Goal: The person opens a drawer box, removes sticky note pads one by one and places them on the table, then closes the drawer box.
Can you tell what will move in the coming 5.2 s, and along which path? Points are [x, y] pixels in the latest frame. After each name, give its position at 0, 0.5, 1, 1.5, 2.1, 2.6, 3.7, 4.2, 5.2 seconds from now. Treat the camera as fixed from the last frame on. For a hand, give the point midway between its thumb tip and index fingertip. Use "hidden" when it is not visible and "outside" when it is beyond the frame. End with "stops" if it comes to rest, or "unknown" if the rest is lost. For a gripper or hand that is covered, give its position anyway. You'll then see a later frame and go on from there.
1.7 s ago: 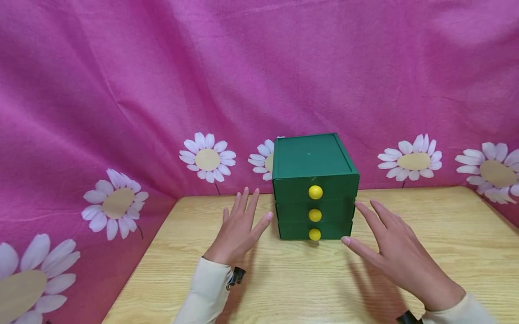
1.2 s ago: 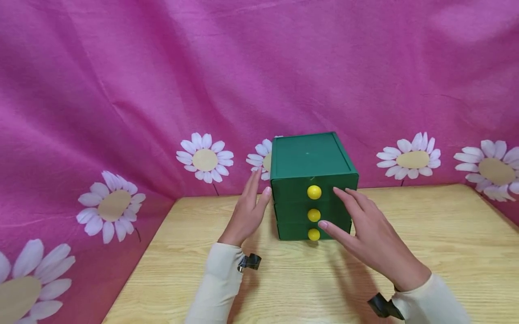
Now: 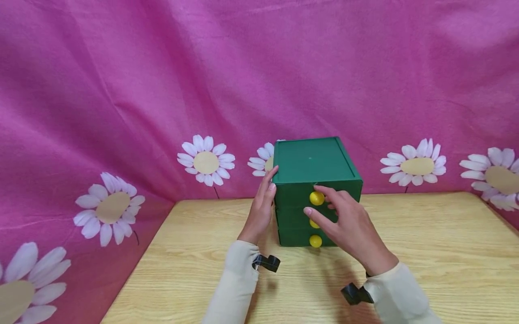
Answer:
green drawer with yellow knob: [317, 193] [317, 193] [317, 193] [316, 194] [317, 196] [317, 200] [318, 205] [319, 207] [321, 213]
right hand: [311, 198] [311, 200] [314, 198] [314, 199] [314, 201] [313, 206] [314, 216] [314, 219] [317, 228]

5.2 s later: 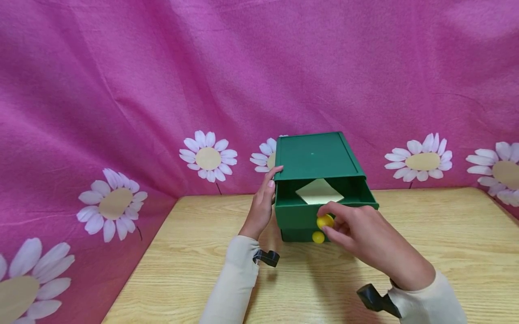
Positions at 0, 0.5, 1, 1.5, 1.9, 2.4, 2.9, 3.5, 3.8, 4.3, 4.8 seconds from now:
green drawer with yellow knob: [324, 210] [326, 213] [327, 216] [327, 218] [327, 220] [327, 225] [328, 227] [328, 231] [329, 233] [329, 236] [330, 241]
right hand: [320, 224] [321, 229] [322, 232] [323, 234] [324, 238] [324, 243] [324, 246] [323, 252] [323, 254] [325, 258] [327, 265]

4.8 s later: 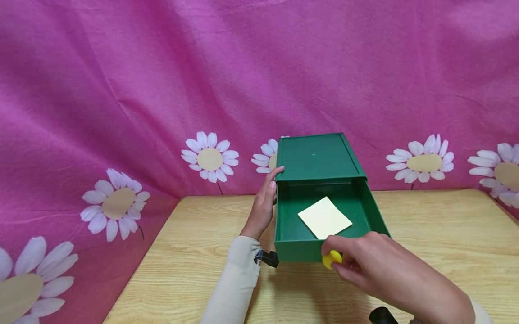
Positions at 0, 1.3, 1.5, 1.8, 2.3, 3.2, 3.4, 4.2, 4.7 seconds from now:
pale yellow sticky note pad: [325, 219] [325, 219] [325, 219] [325, 219] [325, 219] [322, 218] [321, 217] [317, 212] [317, 212]
right hand: [328, 265] [329, 254] [341, 238] [349, 226] [336, 220] [329, 225] [328, 226] [324, 218] [325, 218]

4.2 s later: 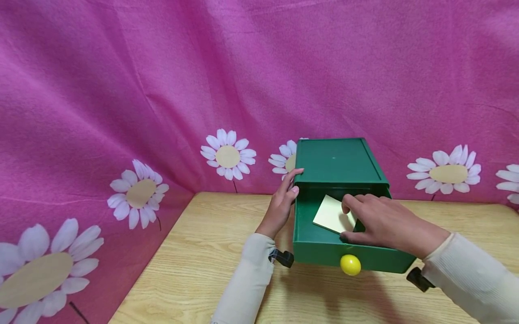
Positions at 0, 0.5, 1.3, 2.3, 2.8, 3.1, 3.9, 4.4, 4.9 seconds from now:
pale yellow sticky note pad: [336, 215] [336, 216] [336, 210] [368, 201] [404, 204] [415, 210] [447, 216] [451, 217] [455, 219]
right hand: [343, 222] [343, 222] [344, 213] [377, 210] [415, 217] [426, 222] [454, 228] stops

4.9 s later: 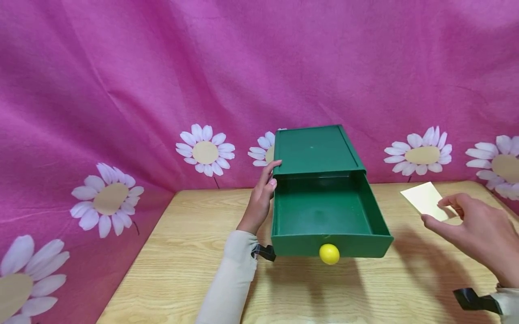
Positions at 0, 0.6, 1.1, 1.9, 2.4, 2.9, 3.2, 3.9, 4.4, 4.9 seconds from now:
pale yellow sticky note pad: [427, 202] [431, 208] [433, 215] [437, 229] [437, 233] stops
right hand: [426, 211] [429, 214] [434, 217] [438, 233] [439, 239] [439, 242] [438, 244] [436, 242] stops

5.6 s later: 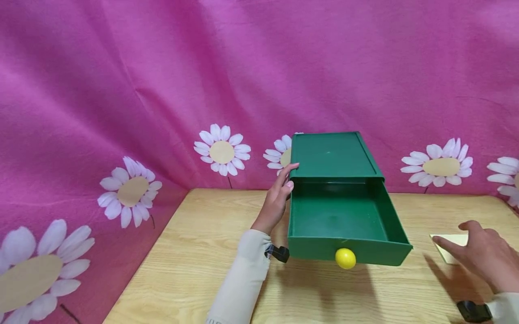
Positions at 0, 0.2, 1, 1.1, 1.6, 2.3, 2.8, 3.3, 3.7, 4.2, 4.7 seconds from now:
right hand: [446, 230] [440, 222] [413, 199] [414, 199] [417, 198] [410, 201] [394, 221] [367, 249] [354, 258] [344, 259] [342, 267]

